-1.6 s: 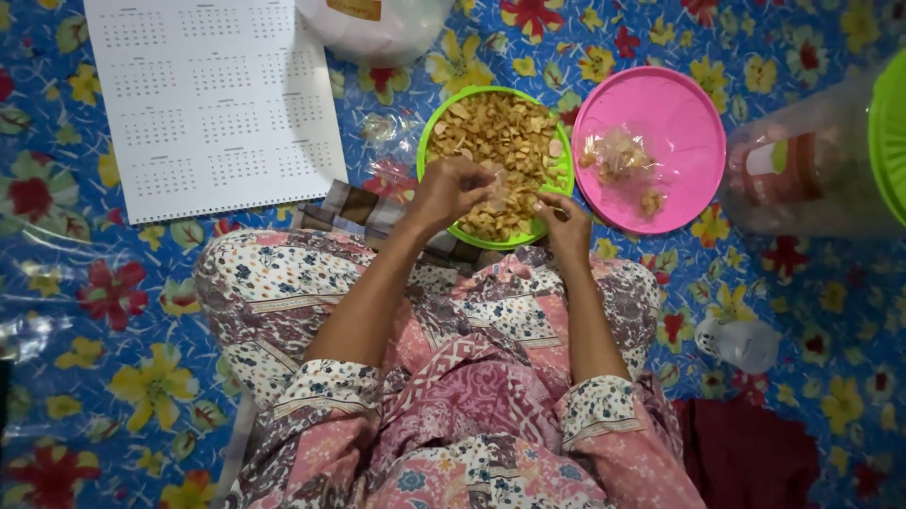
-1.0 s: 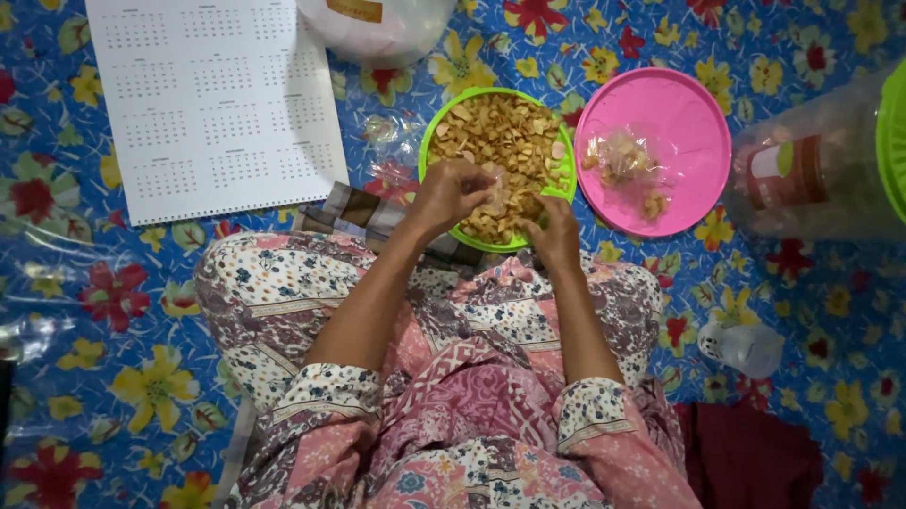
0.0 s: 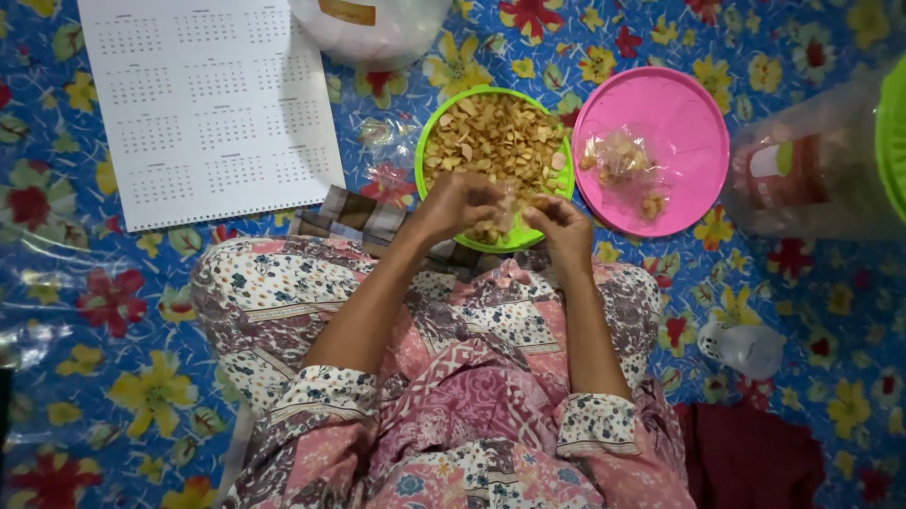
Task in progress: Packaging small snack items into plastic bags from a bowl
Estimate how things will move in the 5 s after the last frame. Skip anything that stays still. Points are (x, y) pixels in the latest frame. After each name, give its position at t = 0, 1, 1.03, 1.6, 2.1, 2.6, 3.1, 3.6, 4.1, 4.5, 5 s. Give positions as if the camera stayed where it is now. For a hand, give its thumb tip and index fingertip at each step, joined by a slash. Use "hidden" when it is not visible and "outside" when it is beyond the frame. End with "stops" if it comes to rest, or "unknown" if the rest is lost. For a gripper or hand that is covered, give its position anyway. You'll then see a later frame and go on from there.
left hand: (497, 220)/(502, 203) (511, 227)/(511, 191) (512, 227)/(512, 191) (514, 219)/(516, 177) (518, 222)/(523, 178) (515, 223)/(519, 172) (508, 199)/(512, 182) (500, 186)/(500, 194) (502, 184)/(499, 184) (498, 172)/(500, 176) (504, 183)/(500, 186)
right hand: (521, 210)/(533, 197) (527, 208)/(534, 193) (528, 207)/(536, 193) (528, 203)/(531, 188) (521, 205)/(530, 193) (519, 205)/(527, 199) (511, 218)/(519, 202) (506, 222)/(514, 208) (500, 216)/(506, 204) (504, 213)/(520, 194) (522, 216)/(523, 202)

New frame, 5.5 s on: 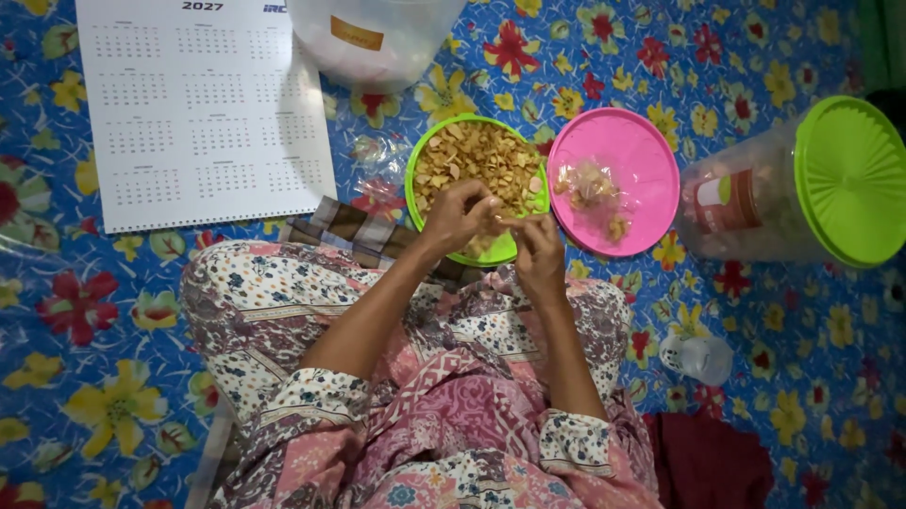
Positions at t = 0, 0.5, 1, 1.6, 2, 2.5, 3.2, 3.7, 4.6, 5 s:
small clear plastic bag: (487, 230) (486, 227) (487, 228) (489, 228) (492, 235) (488, 235) (485, 234) (484, 227) (486, 233) (516, 233)
left hand: (495, 198)/(493, 204) (490, 197)/(489, 200) (503, 208)/(496, 196) (504, 203)/(502, 202) (509, 226)/(507, 217) (505, 224)/(498, 223) (499, 218)/(487, 221) (493, 193)/(488, 196) (499, 208)/(492, 209) (498, 189)/(495, 191)
right hand: (515, 233)/(504, 227) (507, 233)/(502, 224) (508, 224)/(510, 211) (509, 224)/(517, 215) (509, 226)/(512, 222) (511, 233)/(515, 230) (500, 239)/(510, 246) (512, 233)/(514, 239) (505, 228)/(511, 230) (537, 239)/(538, 240)

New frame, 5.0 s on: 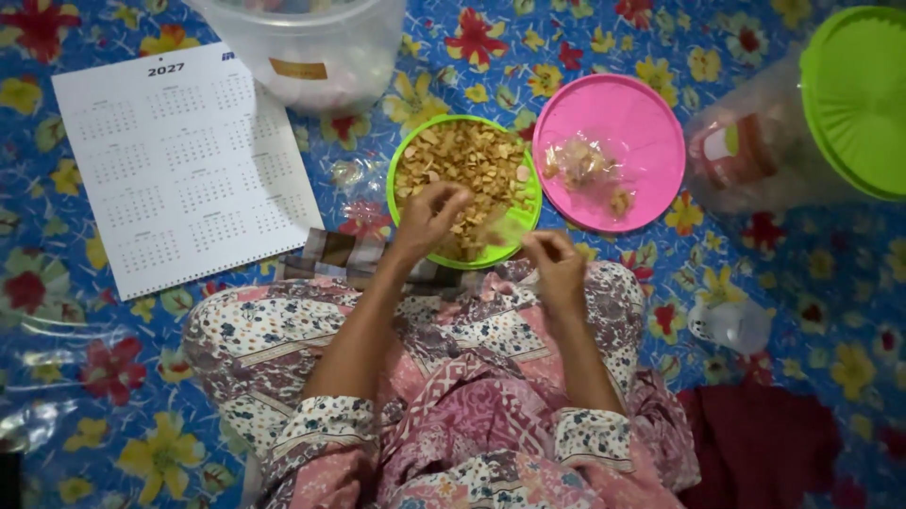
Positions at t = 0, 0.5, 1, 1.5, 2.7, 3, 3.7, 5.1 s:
small clear plastic bag: (503, 232) (627, 204) stops
left hand: (470, 194)/(469, 196) (437, 200)/(435, 184) (284, 253)/(272, 238) (327, 297)/(328, 294) (530, 408)/(520, 390) (568, 504)/(557, 457) (547, 428)/(534, 424) (436, 365)/(430, 366)
right hand: (519, 239)/(521, 239) (648, 225)/(664, 196) (568, 266)/(577, 254) (566, 279)/(568, 273) (539, 318)/(550, 292) (546, 324)/(556, 297) (548, 341)/(534, 316) (465, 397)/(458, 384)

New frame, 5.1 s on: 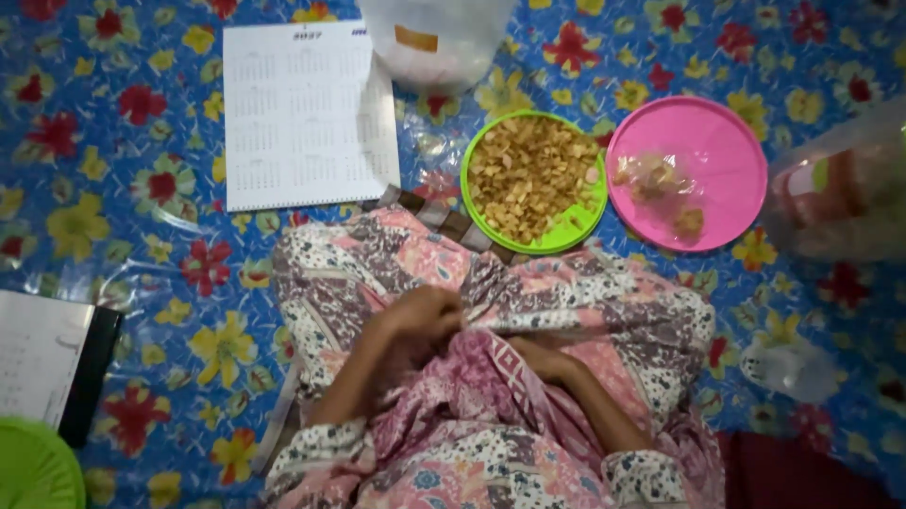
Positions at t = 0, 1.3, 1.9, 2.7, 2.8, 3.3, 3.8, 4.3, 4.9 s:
small clear plastic bag: (430, 158) (430, 158) (430, 165) (514, 232) (520, 238) (499, 241) (504, 219) (518, 230) (507, 227)
left hand: (464, 323)/(458, 325) (446, 185)/(441, 183) (423, 166)/(422, 168) (498, 249)/(495, 225) (499, 243)/(496, 228) (510, 246)/(504, 237) (437, 189)/(429, 182) (483, 208)/(474, 192) (494, 231)/(487, 194)
right hand: (485, 370)/(480, 360) (491, 316)/(485, 315) (542, 234)/(527, 224) (511, 248)/(517, 232) (513, 247)/(531, 225) (502, 255)/(513, 238) (542, 235)/(544, 227) (541, 234)/(536, 228) (527, 242)/(523, 233)

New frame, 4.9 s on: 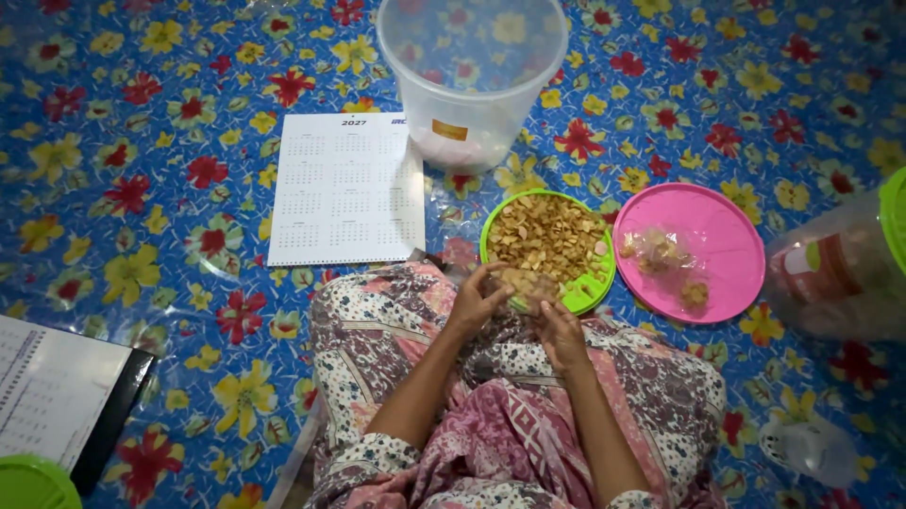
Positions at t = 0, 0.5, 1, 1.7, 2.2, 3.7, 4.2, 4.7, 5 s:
left hand: (514, 291)/(509, 257) (508, 289)/(506, 273) (529, 305)/(522, 298) (518, 296)/(513, 296) (533, 300)/(525, 298) (517, 289)/(510, 271) (524, 285)/(517, 267) stops
right hand: (543, 304)/(539, 295) (534, 305)/(535, 301) (529, 310)/(526, 306) (534, 304)/(539, 304) (541, 311)/(534, 303) (587, 295)/(586, 279) (542, 289)/(545, 259) (545, 292)/(553, 270) (549, 287)/(552, 270)

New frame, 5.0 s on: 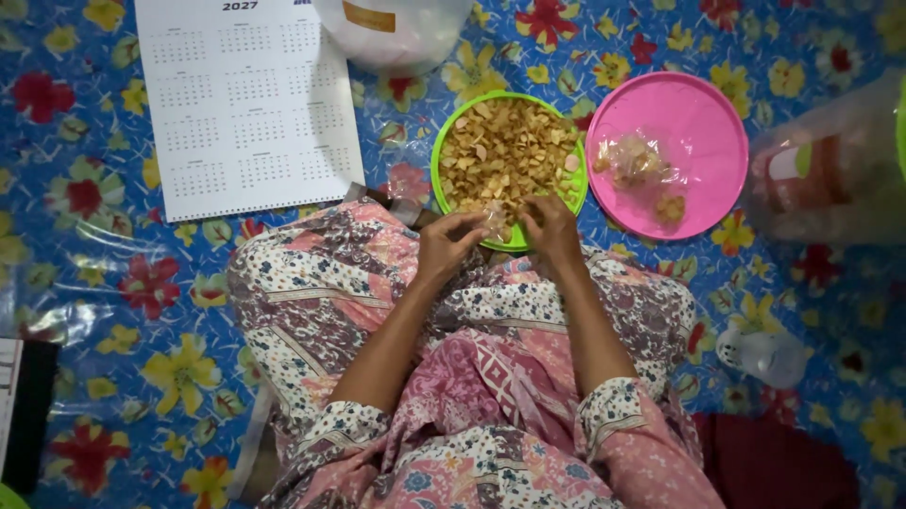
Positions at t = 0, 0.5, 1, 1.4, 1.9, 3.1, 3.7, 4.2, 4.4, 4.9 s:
small clear plastic bag: (494, 221) (492, 221) (492, 220) (495, 222) (503, 214) (496, 208) (489, 210) (488, 210) (491, 207) (490, 200)
left hand: (490, 235)/(483, 216) (489, 232)/(483, 211) (487, 233)/(480, 206) (494, 237)/(490, 209) (507, 229)/(503, 193) (512, 228)/(502, 187) (504, 228)/(500, 189) stops
right hand: (519, 222)/(522, 202) (519, 224)/(528, 202) (508, 227)/(514, 203) (509, 229)/(512, 206) (512, 215)/(517, 194) (505, 208)/(505, 191) (486, 220)/(488, 199) (488, 218)/(494, 203) (489, 216)/(496, 201) (495, 209)/(497, 202)

